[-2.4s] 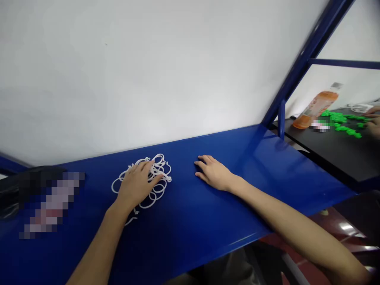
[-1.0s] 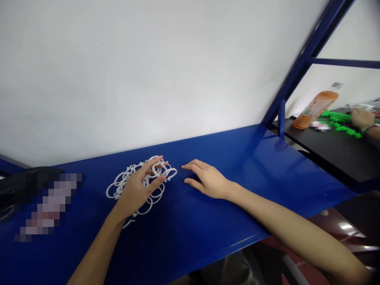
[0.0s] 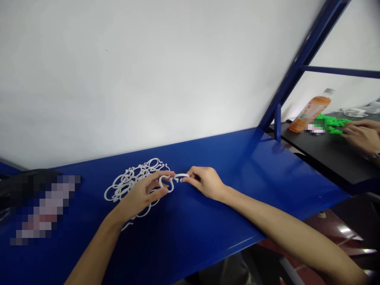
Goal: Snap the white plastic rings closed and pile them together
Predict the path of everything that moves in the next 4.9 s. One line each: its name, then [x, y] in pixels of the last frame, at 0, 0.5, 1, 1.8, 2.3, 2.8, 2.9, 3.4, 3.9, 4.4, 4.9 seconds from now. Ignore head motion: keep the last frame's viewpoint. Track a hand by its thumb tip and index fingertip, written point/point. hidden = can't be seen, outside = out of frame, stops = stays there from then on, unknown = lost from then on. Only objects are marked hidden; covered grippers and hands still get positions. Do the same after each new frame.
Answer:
white plastic snap ring: [183, 178] [184, 174] [187, 179] [183, 191] [191, 179] [216, 158] stops
white plastic snap ring: [166, 184] [163, 172] hidden hidden hidden [171, 178] [177, 179] [188, 189] [188, 198] [188, 197] [214, 153]
left hand: [169, 186]/[173, 174] [168, 183]/[168, 166] [176, 185]/[179, 180] [176, 185]/[175, 188] [177, 181]/[177, 180] [173, 183]/[172, 185] [179, 185]/[178, 187] [183, 189]/[181, 184] [181, 187]/[180, 185] [180, 186]/[179, 192] [167, 179]/[164, 172]
right hand: [182, 179]/[188, 179] [184, 174]/[188, 179] [184, 178]/[183, 174] [186, 188]/[187, 191] [192, 174]/[190, 175] [206, 157]/[205, 153] [194, 171]/[192, 166] [190, 183]/[186, 183] [186, 190]/[182, 190] [187, 190]/[184, 189] [217, 149]/[216, 147]

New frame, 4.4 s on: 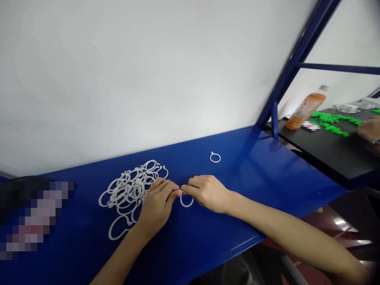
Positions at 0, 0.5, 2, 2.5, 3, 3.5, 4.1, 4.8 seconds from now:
white plastic snap ring: [187, 199] [212, 153] stops
white plastic snap ring: hidden [162, 173] [186, 197] [189, 203] [188, 197] [213, 154] [207, 159] [207, 159]
white plastic snap ring: hidden hidden hidden hidden hidden hidden [160, 160] [175, 168]
left hand: [179, 188]/[178, 194] [165, 181]/[161, 174] [182, 193]/[181, 193] [184, 198]/[182, 195] [183, 193]/[180, 191] [159, 169]/[157, 162] [162, 168]/[162, 164] [173, 174]/[171, 173]
right hand: [186, 192]/[183, 191] [216, 149]/[215, 147] [187, 190]/[182, 194] [187, 195]/[186, 201] [189, 191]/[184, 194] [216, 148]/[213, 146] stops

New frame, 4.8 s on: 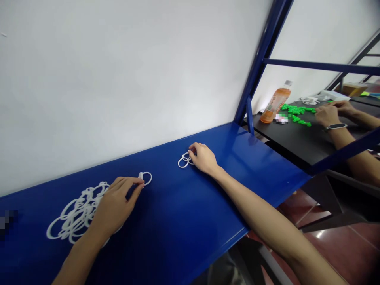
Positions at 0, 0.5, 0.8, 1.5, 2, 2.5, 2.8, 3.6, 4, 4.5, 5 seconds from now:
white plastic snap ring: [145, 178] [148, 180] [152, 185] [163, 187] [163, 188] [158, 182] [157, 187] [167, 189] [185, 155] [176, 158] [176, 158]
white plastic snap ring: [144, 179] [145, 182] [146, 188] hidden hidden [136, 194] [136, 194] [136, 194] [141, 192] [143, 189] [155, 196]
right hand: [191, 151]/[190, 150] [185, 151]/[183, 147] [159, 197]/[154, 187] [166, 181]/[159, 177] [164, 179]/[161, 178] [161, 181]/[154, 172] [159, 182]/[151, 179] [164, 183]/[159, 185] [188, 149]/[187, 150] [178, 158]/[176, 157] [162, 187]/[158, 189]

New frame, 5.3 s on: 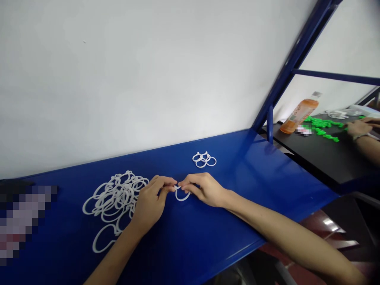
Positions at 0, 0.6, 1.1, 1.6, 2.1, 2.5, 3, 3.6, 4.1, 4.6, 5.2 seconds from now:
white plastic snap ring: [182, 192] [209, 152] [207, 155] [207, 154] [207, 154] [207, 154] [207, 154] [207, 154] [207, 154] [207, 154] hidden
white plastic snap ring: hidden hidden hidden hidden [154, 183] [177, 190] [182, 189] [177, 190] [178, 198] [184, 185] [216, 157]
left hand: [170, 182]/[175, 184] [157, 175]/[157, 173] [145, 180]/[149, 174] [135, 174]/[143, 169] [151, 176]/[154, 174] [174, 184]/[175, 184] [171, 184]/[176, 176] [173, 184]/[172, 187] [173, 186]/[169, 194] [175, 186]/[171, 187] [164, 185]/[169, 185]
right hand: [184, 187]/[179, 188] [209, 147]/[208, 148] [210, 149]/[207, 146] [211, 147]/[208, 145] [193, 164]/[190, 162] [182, 186]/[177, 183] [182, 182]/[179, 185] [181, 185]/[176, 178] [181, 189]/[176, 192] [189, 176]/[180, 175] [216, 153]/[215, 153]

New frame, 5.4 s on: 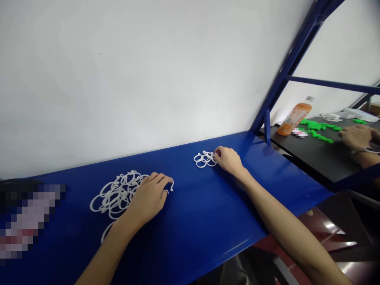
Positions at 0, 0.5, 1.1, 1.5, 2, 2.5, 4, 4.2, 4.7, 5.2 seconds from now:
white plastic snap ring: [167, 185] [170, 182] [183, 186] [182, 188] [180, 185] [182, 190] [213, 158] [212, 158] hidden hidden
white plastic snap ring: hidden hidden hidden hidden hidden hidden hidden hidden [157, 173] [185, 183]
left hand: [163, 188]/[174, 183] [171, 189]/[177, 187] [177, 181]/[180, 180] [176, 179]/[174, 185] [172, 173]/[171, 183] [178, 181]/[176, 180] [152, 185]/[156, 182] [156, 185]/[158, 183] [162, 177]/[162, 174] [177, 184]/[176, 180]
right hand: [217, 153]/[216, 153] [218, 151]/[218, 149] [185, 185]/[181, 184] [186, 180]/[180, 178] [186, 185]/[180, 179] [185, 185]/[184, 186] [212, 155]/[212, 156] [210, 157]/[211, 156] [193, 168]/[192, 163] [185, 176]/[186, 177]

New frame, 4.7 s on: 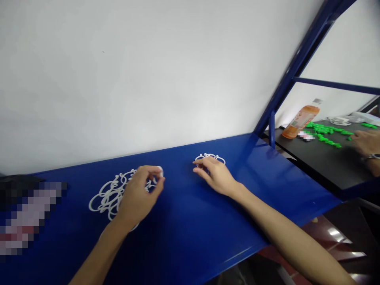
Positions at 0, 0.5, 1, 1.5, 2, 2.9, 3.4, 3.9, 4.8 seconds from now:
white plastic snap ring: [158, 174] [187, 185] [186, 195] [186, 198] [207, 154] [203, 155] stops
white plastic snap ring: hidden [156, 179] [156, 179] [156, 179] [156, 180] [155, 182] [177, 189] [184, 195] [219, 153]
left hand: [163, 178]/[163, 175] [178, 186]/[177, 181] [177, 188]/[179, 195] [176, 187]/[179, 194] [161, 177]/[159, 173] [156, 178]/[154, 176] [176, 184]/[177, 180] [174, 186]/[177, 190] [155, 181]/[154, 176]
right hand: [196, 169]/[194, 164] [187, 177]/[188, 179] [184, 189]/[183, 194] [185, 191]/[183, 195] [208, 150]/[202, 148] [209, 154]/[204, 153] [179, 187]/[179, 177] [183, 189]/[186, 191] [220, 150]/[218, 151]

